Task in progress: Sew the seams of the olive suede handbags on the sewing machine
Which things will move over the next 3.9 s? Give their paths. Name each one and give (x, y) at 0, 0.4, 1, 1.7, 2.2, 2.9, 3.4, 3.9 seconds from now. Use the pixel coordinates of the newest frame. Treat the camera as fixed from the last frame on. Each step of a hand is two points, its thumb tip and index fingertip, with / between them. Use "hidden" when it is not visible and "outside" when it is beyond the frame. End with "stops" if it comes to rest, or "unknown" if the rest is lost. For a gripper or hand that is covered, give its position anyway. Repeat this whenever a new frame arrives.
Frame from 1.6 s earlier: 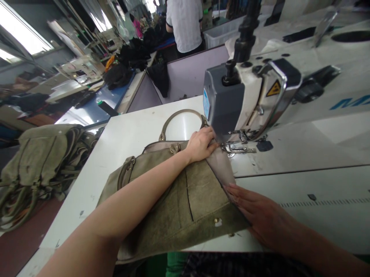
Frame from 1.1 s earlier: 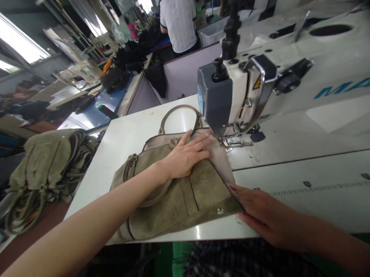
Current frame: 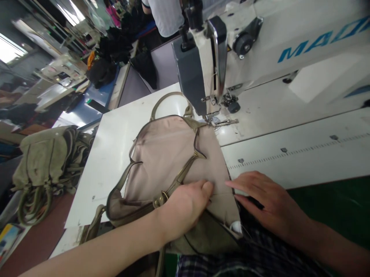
olive suede handbag with beige lining: (176, 181) (176, 182) (177, 183) (176, 183) (174, 183) (170, 156) (167, 141) (167, 160)
left hand: (206, 201)/(208, 202) (207, 198)/(207, 202) (201, 189)/(224, 164) (212, 170)/(217, 156) (210, 176)/(217, 162) (208, 160)/(212, 152) (189, 132)/(195, 131) unknown
right hand: (240, 192)/(227, 185) (235, 193)/(223, 190) (238, 204)/(224, 203) (237, 207)/(222, 204) (246, 212)/(225, 209) (228, 174)/(216, 173) (218, 147)/(214, 152) (216, 147)/(206, 147)

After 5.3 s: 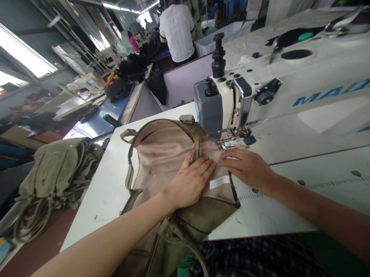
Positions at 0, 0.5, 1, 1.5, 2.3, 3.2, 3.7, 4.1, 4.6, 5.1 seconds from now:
olive suede handbag with beige lining: (178, 189) (180, 188) (181, 184) (173, 169) (178, 192) (176, 193) (175, 193) (175, 192) (174, 193) (174, 196)
left hand: (205, 181)/(217, 164) (210, 181)/(222, 169) (207, 177)/(219, 163) (200, 159)/(209, 158) (251, 229)/(256, 206) (210, 177)/(221, 157) (209, 177)/(218, 156) (208, 176)/(221, 161) (209, 176)/(226, 160) (210, 178)/(221, 165)
right hand: (227, 163)/(219, 165) (234, 177)/(224, 177) (233, 170)/(223, 170) (234, 169)/(219, 163) (249, 234)/(241, 241) (239, 184)/(231, 176) (237, 174)/(229, 162) (235, 180)/(222, 167) (228, 183)/(219, 181) (234, 186)/(222, 184)

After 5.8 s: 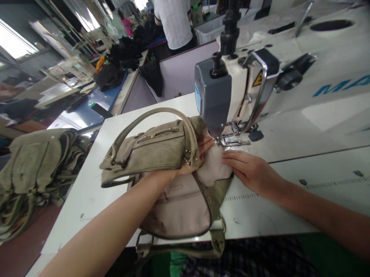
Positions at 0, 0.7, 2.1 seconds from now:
olive suede handbag with beige lining: (172, 171) (175, 181) (176, 152)
left hand: (206, 155)/(214, 144) (213, 242)/(227, 198) (206, 179)/(217, 173)
right hand: (234, 165)/(221, 164) (246, 206)/(232, 207) (247, 177)/(221, 172)

